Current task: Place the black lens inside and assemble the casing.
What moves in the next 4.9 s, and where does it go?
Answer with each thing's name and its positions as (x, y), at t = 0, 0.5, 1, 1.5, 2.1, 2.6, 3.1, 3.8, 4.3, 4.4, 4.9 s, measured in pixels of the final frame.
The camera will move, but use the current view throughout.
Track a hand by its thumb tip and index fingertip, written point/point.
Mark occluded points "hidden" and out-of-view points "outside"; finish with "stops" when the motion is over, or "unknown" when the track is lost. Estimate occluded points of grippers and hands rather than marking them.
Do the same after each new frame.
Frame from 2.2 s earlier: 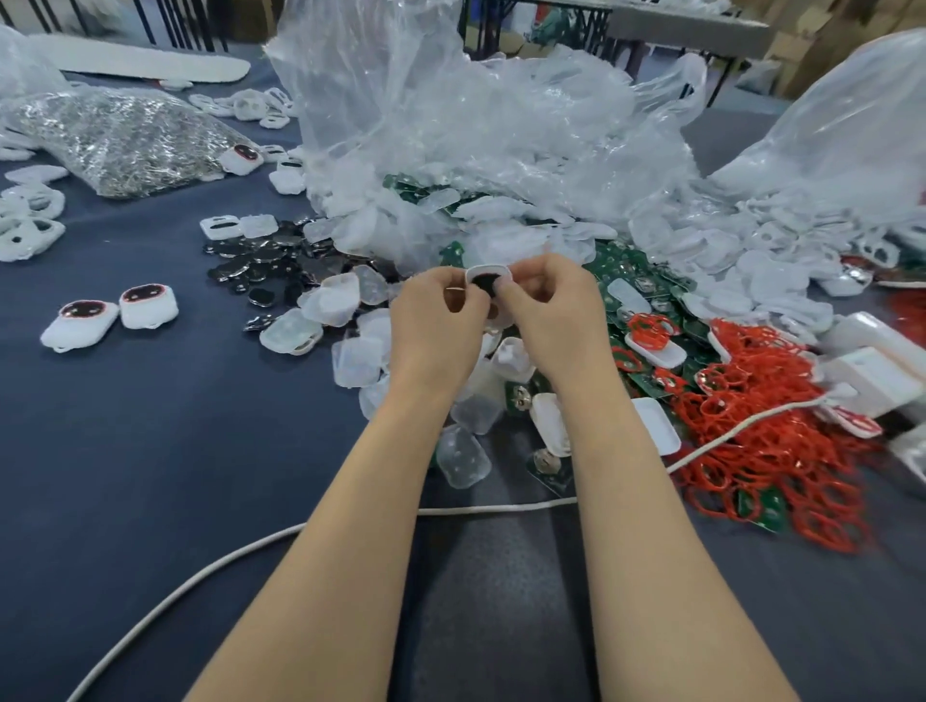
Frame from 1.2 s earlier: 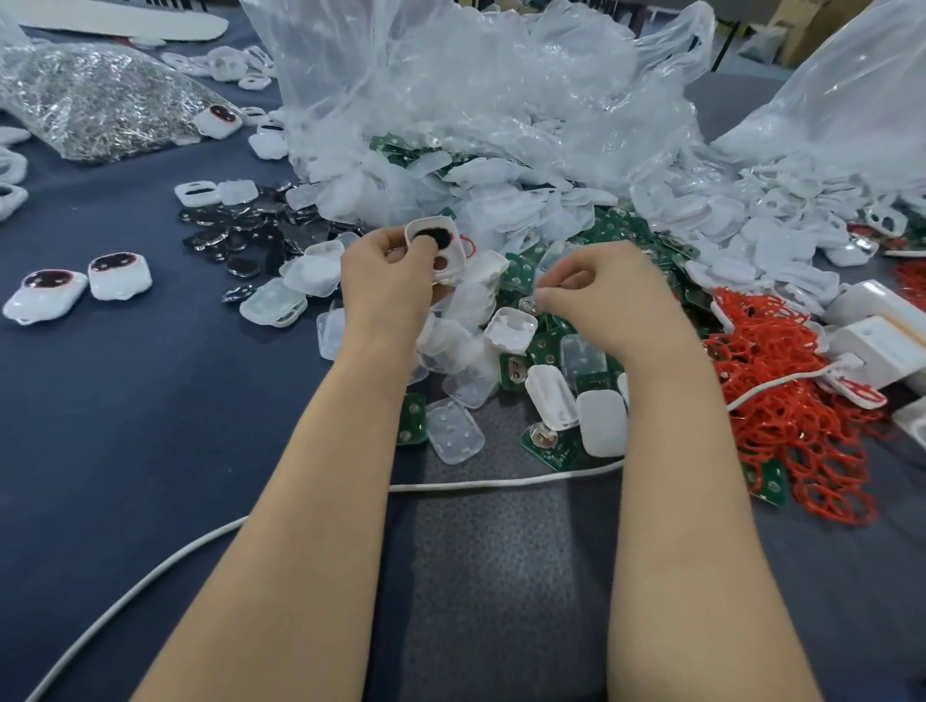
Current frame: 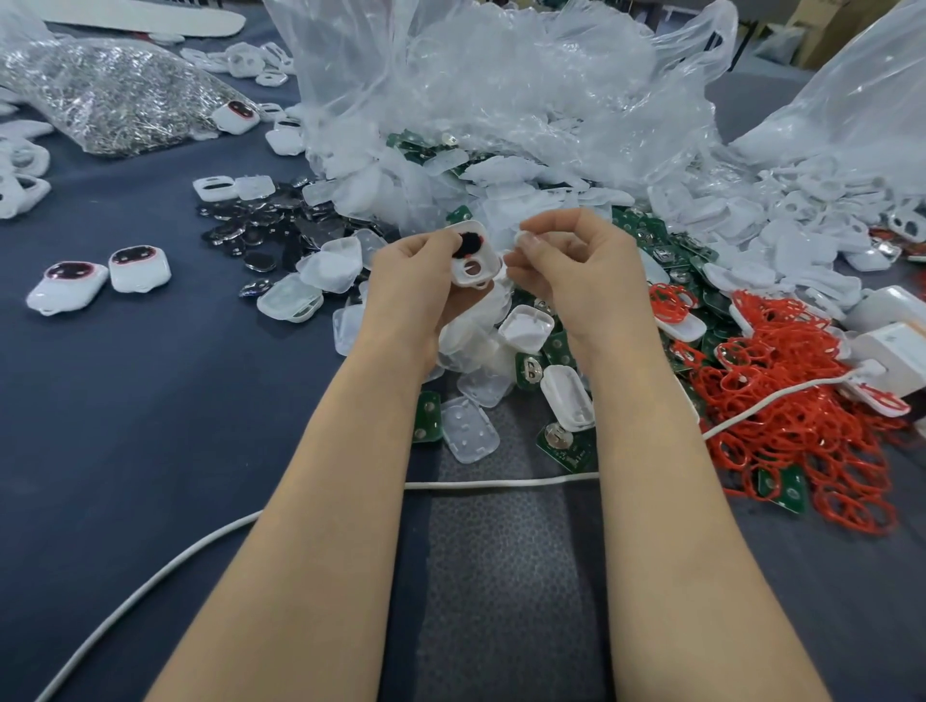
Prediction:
tiny white button: (518, 239) (520, 235) (516, 236) (511, 238) (498, 241) (478, 256) hidden hidden hidden hidden hidden
left hand: (458, 241)/(473, 242) (452, 240)/(467, 241) (451, 240)/(466, 238) (449, 240)/(463, 236) (452, 239)/(476, 232) (457, 242)/(479, 223) (456, 240)/(474, 224) (462, 243)/(484, 228) (491, 255)/(485, 227) stops
right hand: (522, 243)/(523, 230) (522, 239)/(526, 221) (510, 244)/(518, 234) (509, 241)/(511, 230) (498, 240)/(504, 236) (480, 247)/(481, 251) (484, 247)/(483, 252) (486, 253)/(502, 244) (486, 252)/(504, 247) (487, 254)/(505, 248) (491, 248)/(505, 245)

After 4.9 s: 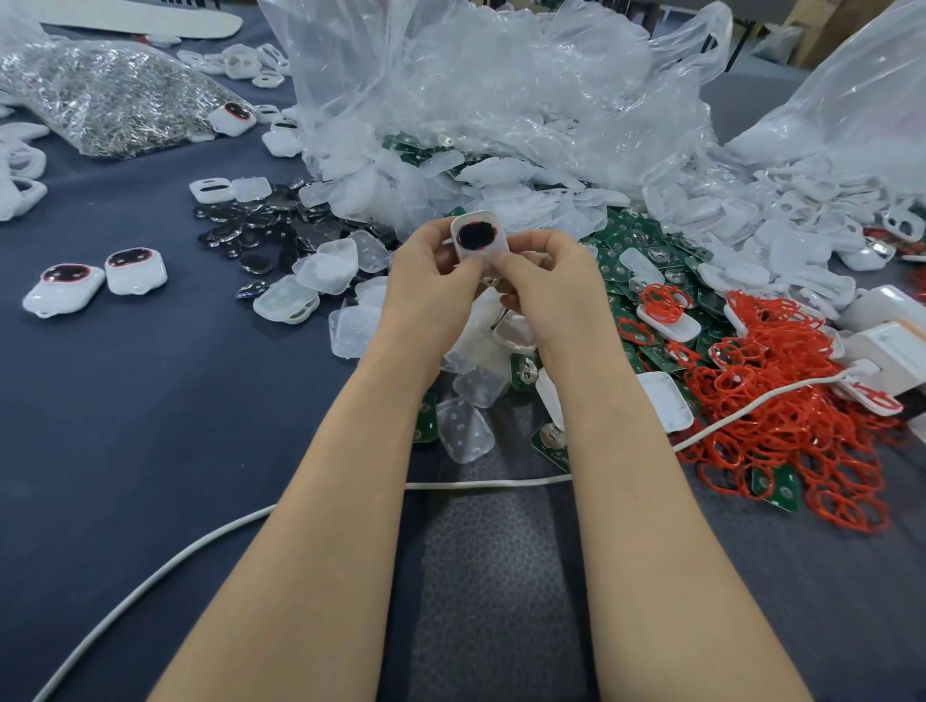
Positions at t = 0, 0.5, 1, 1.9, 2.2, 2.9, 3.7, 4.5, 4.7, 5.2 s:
white casing with black lens: (477, 243) (462, 242) (459, 240) (451, 247) (453, 246) (454, 242) (458, 227) (462, 228) (461, 228) (470, 228)
tiny white button: hidden (501, 236) (508, 232) (521, 224) (517, 229) (509, 239) hidden hidden hidden hidden
left hand: (482, 258)/(480, 226) (468, 260)/(467, 228) (456, 246)/(461, 232) (436, 248)/(443, 233) (444, 236)/(446, 225) (441, 237)/(443, 222) (452, 229)/(444, 219) (476, 242)/(454, 216) (474, 241)/(455, 219) (477, 242)/(467, 215)
right hand: (487, 249)/(500, 247) (497, 241)/(495, 227) (470, 248)/(478, 243) (524, 228)/(518, 230) (521, 231)/(521, 220) (508, 244)/(511, 233) (478, 241)/(481, 235) (489, 227)/(503, 235) (487, 231)/(501, 237) (491, 233)/(504, 243)

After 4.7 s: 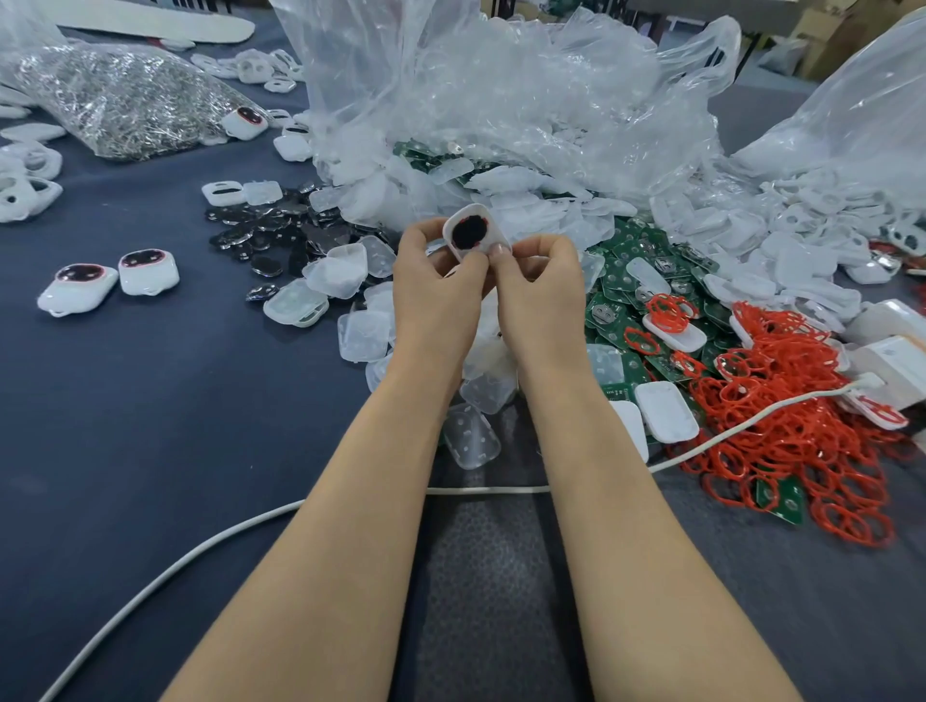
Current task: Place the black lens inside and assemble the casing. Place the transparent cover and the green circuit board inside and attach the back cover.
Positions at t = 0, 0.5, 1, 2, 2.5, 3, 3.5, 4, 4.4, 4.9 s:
white casing with black lens: (472, 236) (481, 236) (485, 239) (482, 256) (433, 235) (438, 240) (477, 250) (488, 254) stops
transparent plastic cover: hidden hidden hidden hidden (501, 279) (524, 258) (550, 239) (520, 229) stops
left hand: (485, 249)/(466, 226) (487, 250)/(478, 223) (487, 248)/(481, 228) (476, 256)/(472, 238) (427, 234)/(425, 225) (427, 238)/(429, 227) (460, 246)/(468, 235) (470, 257)/(481, 235) stops
right hand: (497, 239)/(511, 246) (500, 241)/(514, 251) (499, 245)/(518, 254) (569, 304)/(602, 288) (518, 265)/(530, 270) (531, 252)/(538, 258) (552, 241)/(547, 210) (536, 233)/(539, 226) (546, 236)/(544, 237) (548, 243)/(546, 232)

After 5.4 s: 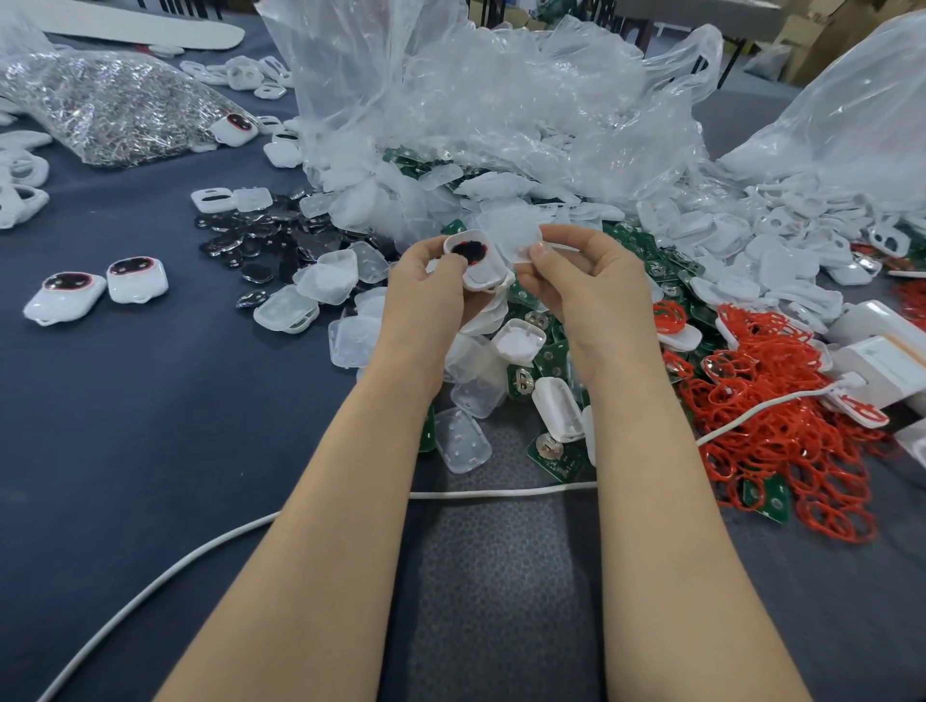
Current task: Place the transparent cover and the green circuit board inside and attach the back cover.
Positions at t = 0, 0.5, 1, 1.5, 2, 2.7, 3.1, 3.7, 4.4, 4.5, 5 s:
white casing with black lens: (476, 261) (471, 260) (466, 258) (469, 259) (462, 257) (471, 262) (499, 285) stops
transparent plastic cover: (514, 234) (471, 255) (466, 254) (469, 256) (462, 256) (471, 260) (496, 283) hidden hidden hidden hidden
green circuit board: hidden hidden hidden hidden hidden (585, 266) (520, 257) (507, 278) stops
left hand: (454, 263)/(466, 244) (465, 250)/(468, 242) (469, 269)/(464, 241) (474, 263)/(466, 242) (459, 263)/(456, 238) (452, 244)/(462, 241) (473, 272)/(493, 260) (480, 273)/(500, 262) stops
right hand: (532, 251)/(538, 233) (494, 261)/(495, 248) (488, 256)/(488, 246) (491, 251)/(496, 254) (630, 267)/(614, 256) (581, 260)/(587, 246) (534, 248)/(533, 231) (516, 259)/(509, 245) (511, 258)/(499, 250) stops

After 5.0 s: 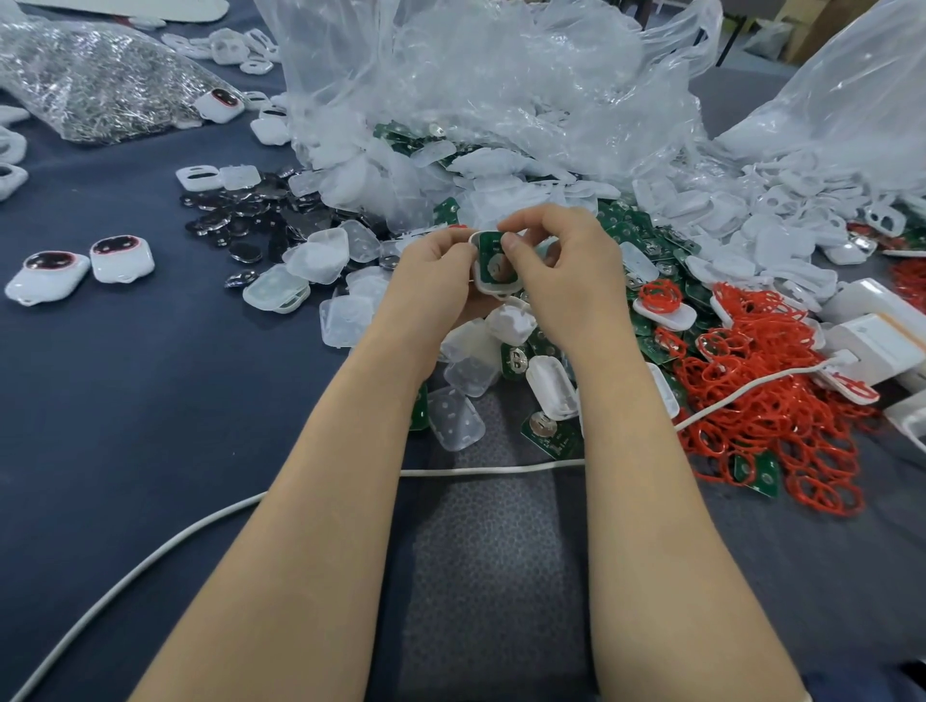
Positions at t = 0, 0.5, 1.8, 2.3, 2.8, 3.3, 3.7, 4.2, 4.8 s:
green circuit board: (495, 258) (494, 259) (492, 260) (486, 253) (486, 248) (489, 251) (492, 252) (509, 237) (498, 260)
left hand: (470, 254)/(493, 242) (475, 249)/(488, 239) (477, 252)/(488, 237) (485, 257)/(487, 238) (499, 264)/(490, 235) (499, 265)/(490, 236) (496, 256)/(492, 239) (456, 212)/(491, 241) (458, 211)/(490, 243)
right hand: (506, 234)/(495, 225) (502, 233)/(494, 223) (509, 228)/(506, 231) (515, 228)/(498, 218) (511, 239)/(504, 223) (502, 239)/(510, 230) (504, 232)/(507, 222) (529, 220)/(518, 206) (518, 237)/(501, 225)

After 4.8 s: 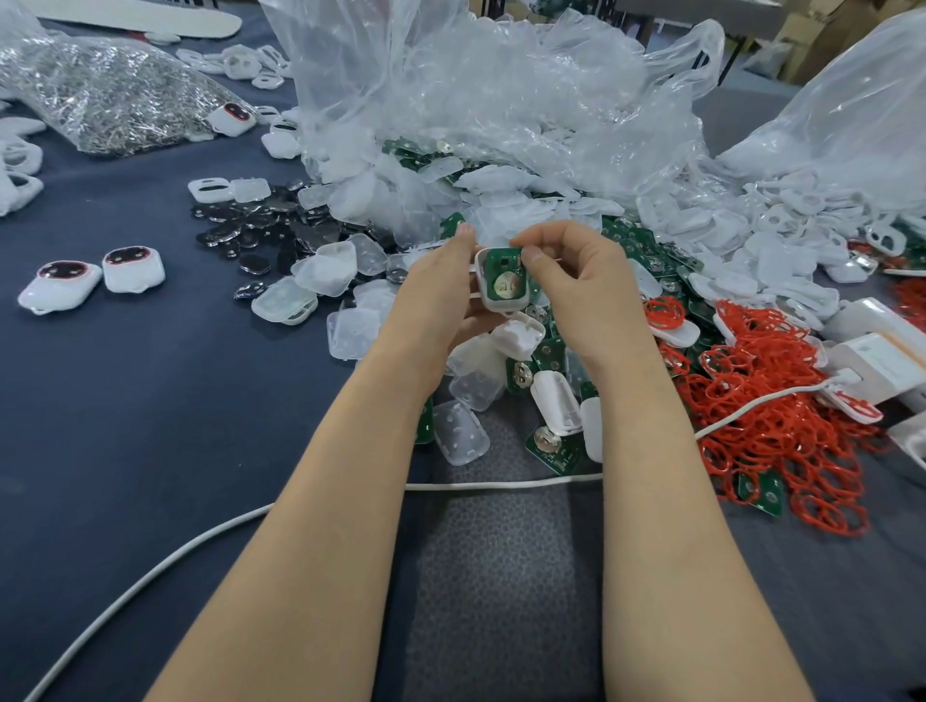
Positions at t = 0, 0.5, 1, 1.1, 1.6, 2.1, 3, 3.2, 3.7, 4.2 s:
white casing with black lens: (502, 281) (499, 280) (499, 280) (499, 279) (499, 274) (504, 272) (496, 258) (491, 259) (498, 266) (490, 265)
green circuit board: (503, 275) (500, 275) (499, 275) (499, 277) (497, 269) (501, 266) (496, 252) (491, 253) (496, 260) (489, 259)
left hand: (464, 227)/(495, 259) (464, 228)/(495, 258) (471, 232)/(498, 259) (485, 247)/(498, 260) (492, 272)/(502, 254) (507, 281)/(510, 247) (485, 252)/(483, 233) (476, 255)/(483, 240) (484, 262)/(490, 240) (490, 269)/(491, 244)
right hand: (524, 253)/(508, 242) (523, 250)/(506, 243) (519, 255)/(498, 244) (519, 255)/(498, 244) (506, 249)/(506, 249) (512, 255)/(512, 255) (504, 251)/(505, 244) (502, 254)/(503, 227) (513, 252)/(495, 238) (506, 252)/(488, 240)

